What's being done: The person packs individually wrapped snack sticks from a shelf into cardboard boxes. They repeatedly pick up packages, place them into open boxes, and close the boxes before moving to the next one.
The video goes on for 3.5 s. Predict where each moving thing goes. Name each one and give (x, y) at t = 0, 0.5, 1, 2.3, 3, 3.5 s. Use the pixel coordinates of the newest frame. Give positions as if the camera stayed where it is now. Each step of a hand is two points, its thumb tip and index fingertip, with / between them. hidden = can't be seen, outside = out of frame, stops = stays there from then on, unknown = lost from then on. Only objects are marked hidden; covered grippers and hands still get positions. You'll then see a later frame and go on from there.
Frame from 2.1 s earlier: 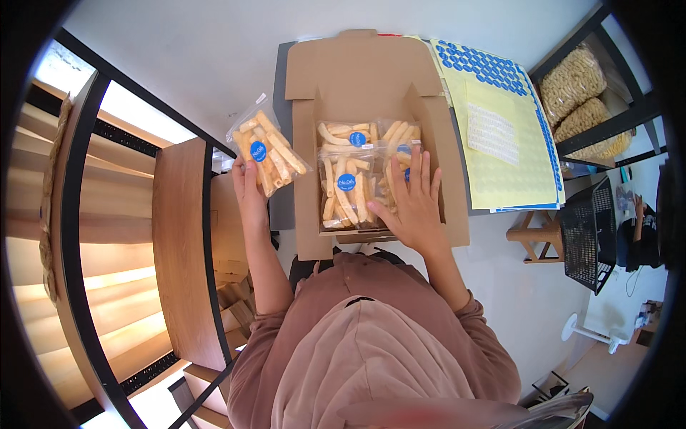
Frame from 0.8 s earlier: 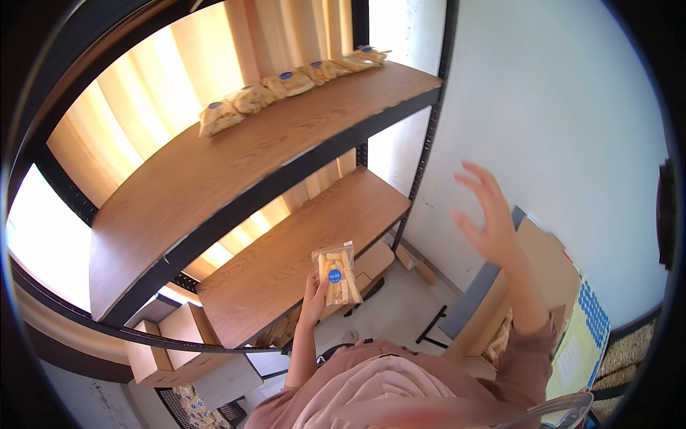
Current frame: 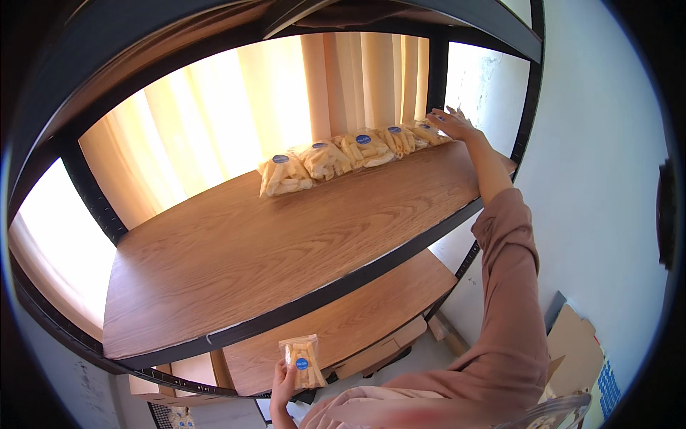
clear bag of snack sticks with blue label: (302, 363) (310, 362) (333, 370) (445, 145) (437, 139) hidden
clear bag of snack sticks with blue label: (430, 132) (441, 142) (456, 156) (487, 162) stops
left hand: (292, 365)/(291, 359) (302, 365)/(300, 357) (324, 374)/(321, 362) (443, 129)/(410, 115) (454, 128)/(410, 97) (546, 354)/(558, 327)
right hand: (431, 119)/(434, 113) (427, 139)/(434, 134) (458, 141)/(464, 130) (569, 391)/(584, 362) (575, 402)/(592, 375) outside/(565, 417)

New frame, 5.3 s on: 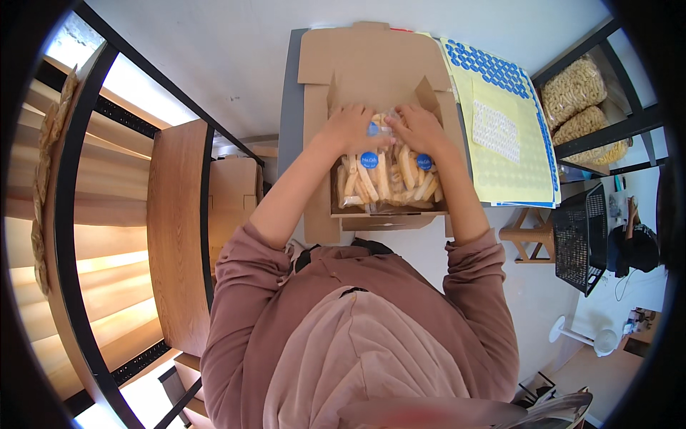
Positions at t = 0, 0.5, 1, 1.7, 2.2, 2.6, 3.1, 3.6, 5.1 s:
clear bag of snack sticks with blue label: (47, 156) (47, 156) (47, 156) (47, 156) (47, 156) (50, 162) (119, 211) (320, 98) (392, 127)
left hand: (393, 144)/(372, 108) (384, 166)/(371, 120) (385, 179)/(369, 128) (303, 188)/(268, 136) (180, 273)/(158, 265) (166, 283)/(153, 272) (99, 227)/(107, 193) (296, 103)/(289, 87) (320, 92)/(331, 99)
right hand: (389, 118)/(398, 110) (404, 137)/(405, 119) (399, 151)/(404, 126) (283, 123)/(263, 75) (51, 160)/(29, 156) (52, 154)/(49, 157) (150, 189)/(120, 205) (343, 117)/(377, 49) (436, 98)/(431, 102)

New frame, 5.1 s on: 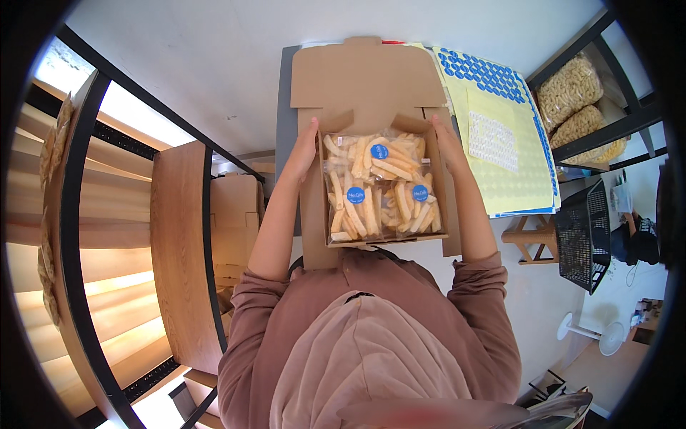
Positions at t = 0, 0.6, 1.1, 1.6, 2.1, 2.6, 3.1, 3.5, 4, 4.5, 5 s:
brown cardboard box with lid: (381, 184) (381, 185) (379, 181) (384, 182) (382, 182) (382, 181) (384, 185) (390, 187) (385, 160) (380, 140) (379, 140)
left hand: (312, 119)/(324, 123) (321, 119)/(317, 113) (306, 108)/(299, 103) (324, 152)/(316, 121) (326, 160)/(316, 119) (334, 161)/(322, 121) (344, 173)/(331, 124) (350, 236)/(319, 154) (353, 220)/(336, 148) (362, 189)/(339, 135) (349, 179)/(334, 146)
right hand: (430, 116)/(425, 119) (425, 117)/(425, 116) (453, 97)/(455, 95) (439, 151)/(442, 145) (408, 195)/(423, 180) (394, 170)/(403, 148) (434, 212)/(451, 191) (456, 230)/(450, 200) (431, 198)/(443, 174) (404, 191)/(422, 166) (406, 189)/(416, 175)

